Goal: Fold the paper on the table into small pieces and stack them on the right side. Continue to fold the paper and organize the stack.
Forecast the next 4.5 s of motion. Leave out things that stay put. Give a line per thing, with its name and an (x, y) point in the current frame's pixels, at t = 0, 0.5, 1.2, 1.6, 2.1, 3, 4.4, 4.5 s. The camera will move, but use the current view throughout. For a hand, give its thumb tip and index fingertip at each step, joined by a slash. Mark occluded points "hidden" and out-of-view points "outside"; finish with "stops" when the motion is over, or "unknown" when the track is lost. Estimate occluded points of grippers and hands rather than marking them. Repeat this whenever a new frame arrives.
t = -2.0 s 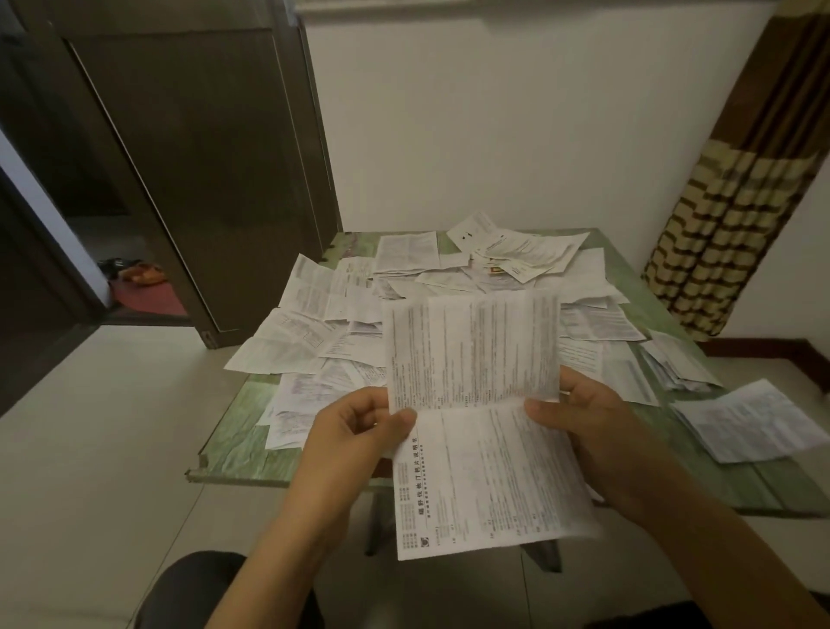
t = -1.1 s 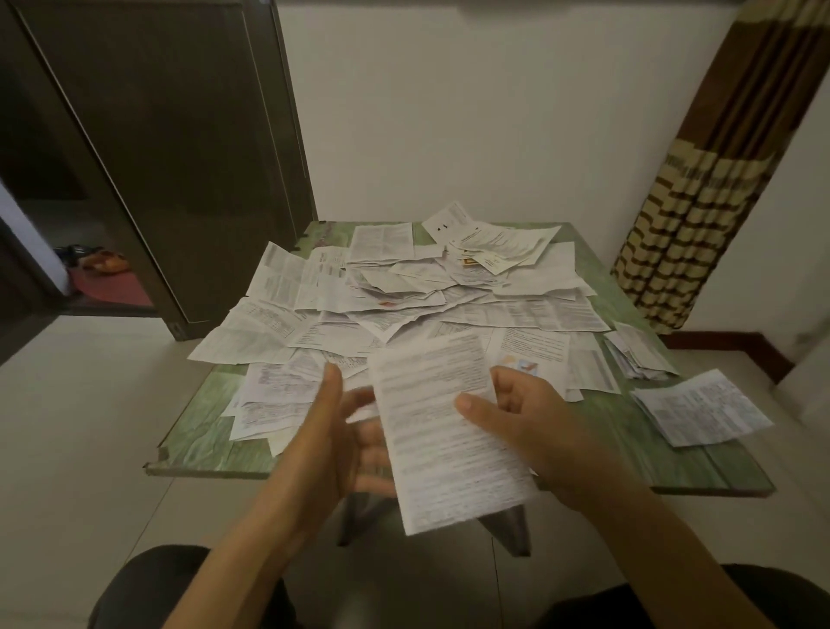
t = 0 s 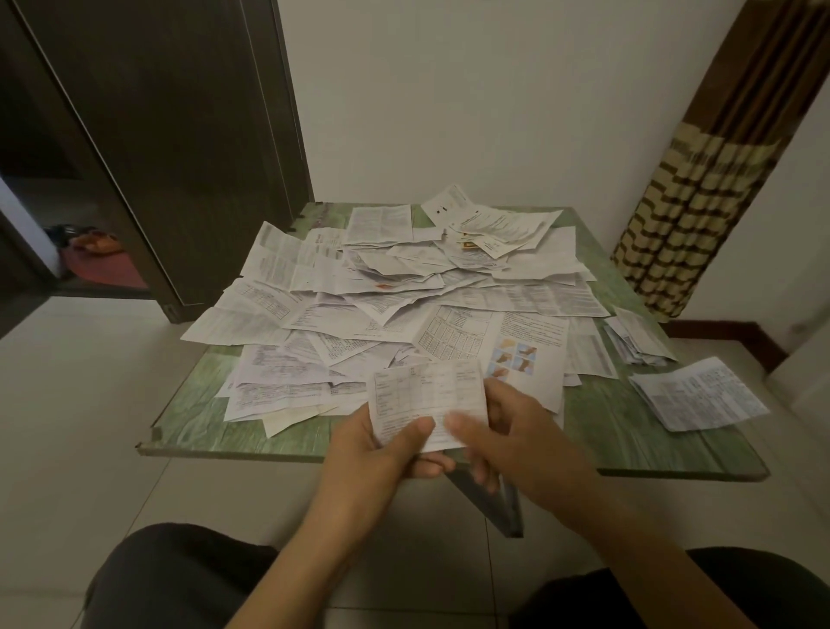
white printed leaflet with QR code: (428, 405) (452, 443) (709, 418) (703, 396) (700, 391) (635, 375) stops
left hand: (429, 420)/(439, 398) (429, 408)/(450, 406) (661, 395)/(667, 408) (702, 423)/(672, 397) (664, 409)/(650, 384) (469, 398)/(459, 374) (364, 367)/(376, 353) (354, 369)/(369, 356)
right hand: (444, 405)/(436, 397) (473, 422)/(461, 445) (724, 398)/(728, 404) (718, 383)/(725, 378) (730, 375)/(729, 380) (617, 376)/(624, 348) (392, 283)/(390, 264) (387, 284)/(380, 265)

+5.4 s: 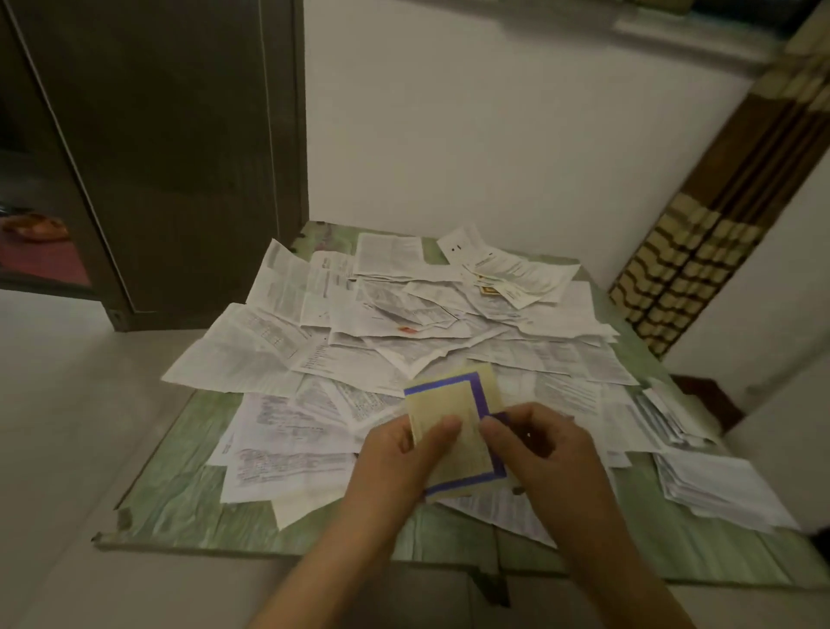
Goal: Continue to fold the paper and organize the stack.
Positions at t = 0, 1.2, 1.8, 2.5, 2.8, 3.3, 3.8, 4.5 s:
yellow paper with blue border: (455, 432) (543, 453) (626, 469) (691, 530) (736, 482) (723, 482) stops
left hand: (460, 418)/(473, 418) (502, 417)/(522, 436) (589, 446)/(609, 449) (652, 501)/(664, 490) (618, 468)/(641, 473) (585, 456)/(611, 461) (482, 396)/(504, 395) (397, 369)/(413, 386)
right hand: (480, 416)/(480, 422) (568, 409)/(553, 399) (631, 474)/(620, 447) (715, 509)/(707, 506) (767, 480)/(778, 477) (787, 474)/(780, 475) (554, 395)/(544, 378) (471, 390)/(442, 372)

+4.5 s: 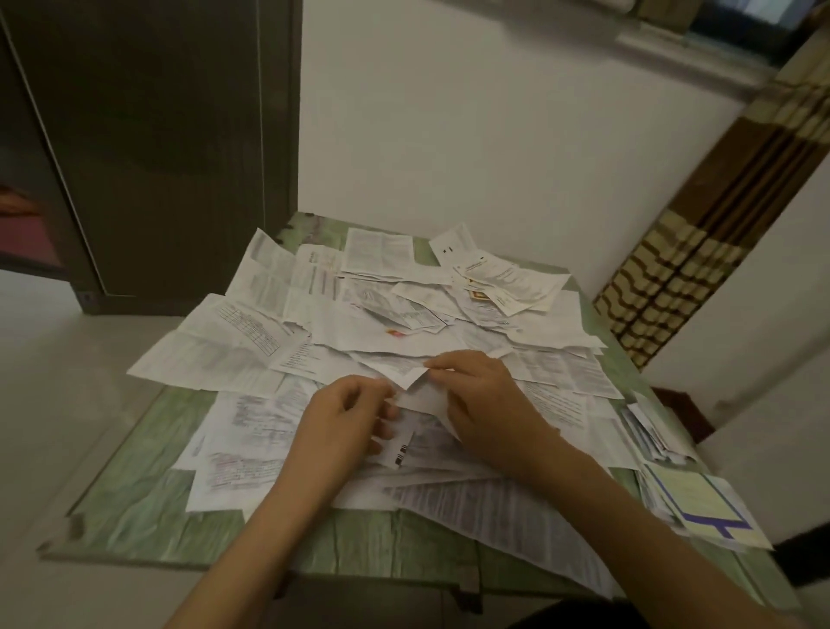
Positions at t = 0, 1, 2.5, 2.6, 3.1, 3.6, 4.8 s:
white leaflet with large title and blue logo: hidden (359, 407) (494, 438) (488, 445) (476, 418) (488, 456) (477, 435)
left hand: (382, 375)/(399, 393) (304, 381)/(338, 408) (476, 414)/(489, 423) (463, 414)/(477, 430) (444, 401)/(461, 439) (437, 383)/(478, 419) (446, 429)/(482, 424)
right hand: (458, 398)/(429, 379) (433, 465)/(404, 416) (527, 398)/(504, 383) (530, 392)/(502, 387) (516, 388)/(496, 387) (543, 441)/(539, 470) (496, 437)/(473, 416)

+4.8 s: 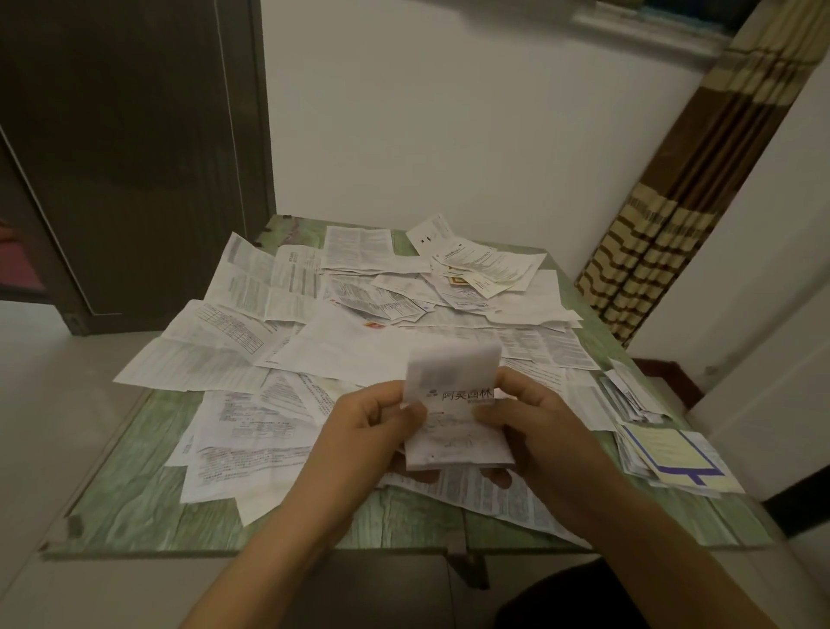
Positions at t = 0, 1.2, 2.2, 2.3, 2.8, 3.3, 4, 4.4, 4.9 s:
white leaflet with large title and blue logo: (454, 409) (429, 428) (449, 449) (464, 451) (617, 493) (714, 513) (698, 466) (687, 466) (713, 479)
left hand: (422, 404)/(453, 395) (411, 374)/(419, 419) (417, 385)/(458, 422) (431, 386)/(454, 436) (556, 416)/(584, 471) (633, 445)/(633, 505) (664, 503)/(674, 486) (655, 488)/(660, 467) (650, 523)/(664, 478)
right hand: (471, 408)/(447, 390) (442, 418)/(439, 418) (438, 400)/(467, 441) (445, 398)/(477, 450) (607, 420)/(558, 426) (692, 491)/(675, 499) (664, 471)/(696, 455) (674, 480)/(654, 458) (727, 511)/(670, 434)

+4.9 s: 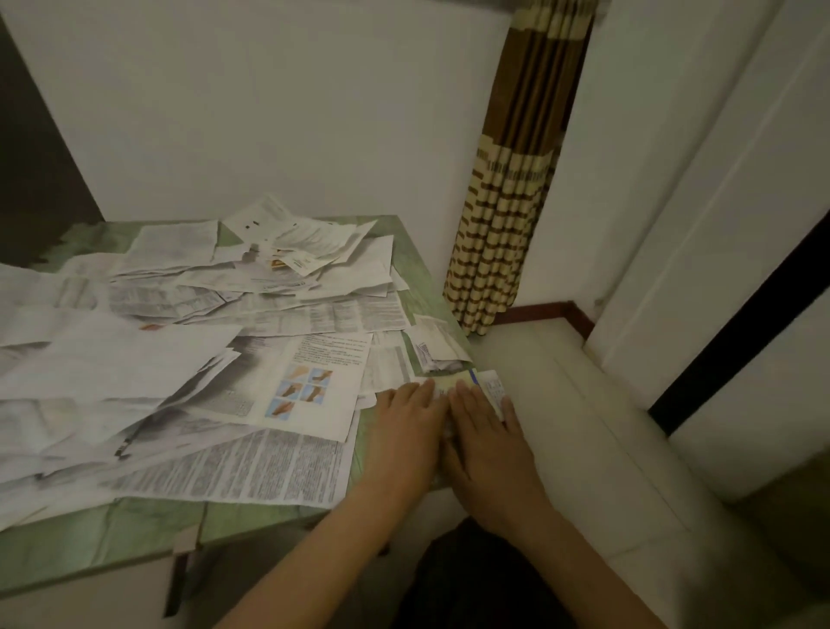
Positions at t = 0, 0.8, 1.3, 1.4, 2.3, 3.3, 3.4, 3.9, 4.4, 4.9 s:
white leaflet with large title and blue logo: (447, 412) (425, 387) stops
white leaflet with blank back: (119, 359) (119, 359) (119, 359) (119, 359) (115, 375) (157, 366) (167, 368) (171, 421) (189, 461) (169, 494)
left hand: (440, 463)/(450, 418) (274, 411)/(295, 393) (14, 425)/(48, 405) outside/(27, 419) outside/(11, 412) (97, 399)/(92, 398) (42, 368)/outside (83, 373)/(103, 374) (79, 423)/(111, 412) (106, 436)/(119, 440)
right hand: (447, 441)/(448, 376) (407, 378)/(391, 368) (109, 388)/(133, 341) (119, 405)/(145, 348) (141, 381)/(154, 388) (154, 376)/(153, 365) (176, 351)/(165, 336) (222, 403)/(206, 388) (226, 429)/(205, 413) (243, 419)/(200, 436)

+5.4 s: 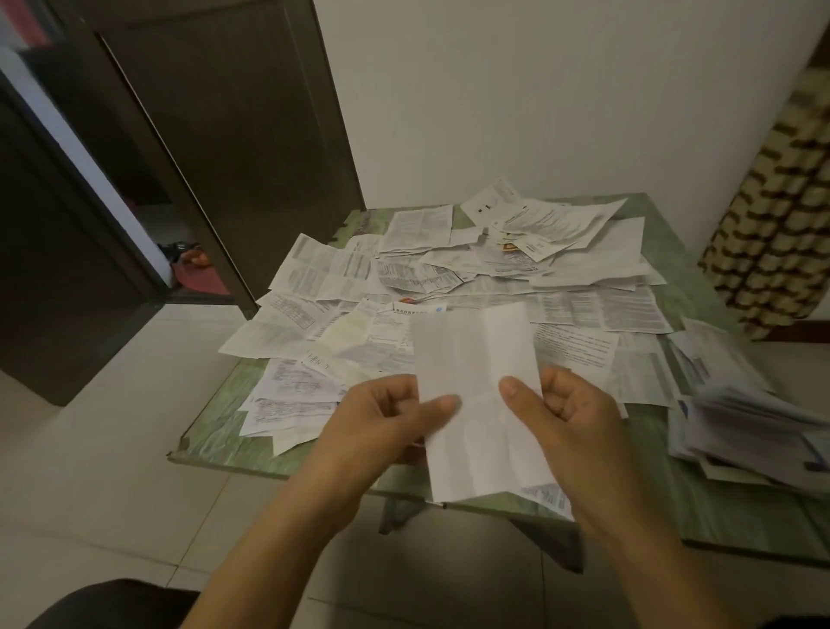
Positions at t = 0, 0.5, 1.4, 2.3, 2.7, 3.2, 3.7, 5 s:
yellow paper with blue border: (737, 472) (737, 472) (737, 472) (737, 472) (737, 472) (737, 472) (748, 409) (710, 399)
white leaflet with blank back: (480, 402) (480, 446) (484, 441) (805, 392) (761, 451) (756, 451) (758, 449) (714, 360)
stack of folded white leaflets: (739, 447) (739, 447) (739, 447) (739, 447) (739, 447) (739, 447) (782, 401) (712, 385)
left hand: (457, 400)/(455, 407) (418, 382)/(446, 396) (453, 391)/(467, 424) (732, 405)/(740, 406) (726, 417)/(706, 390) (723, 452)/(700, 416) (744, 438)/(714, 385) (700, 396)/(684, 353)
right hand: (503, 376)/(498, 375) (512, 429)/(504, 456) (521, 395)/(501, 419) outside (772, 435)/(792, 418) (758, 432)/(828, 379) (769, 441)/(756, 399) (756, 378)/(786, 386)

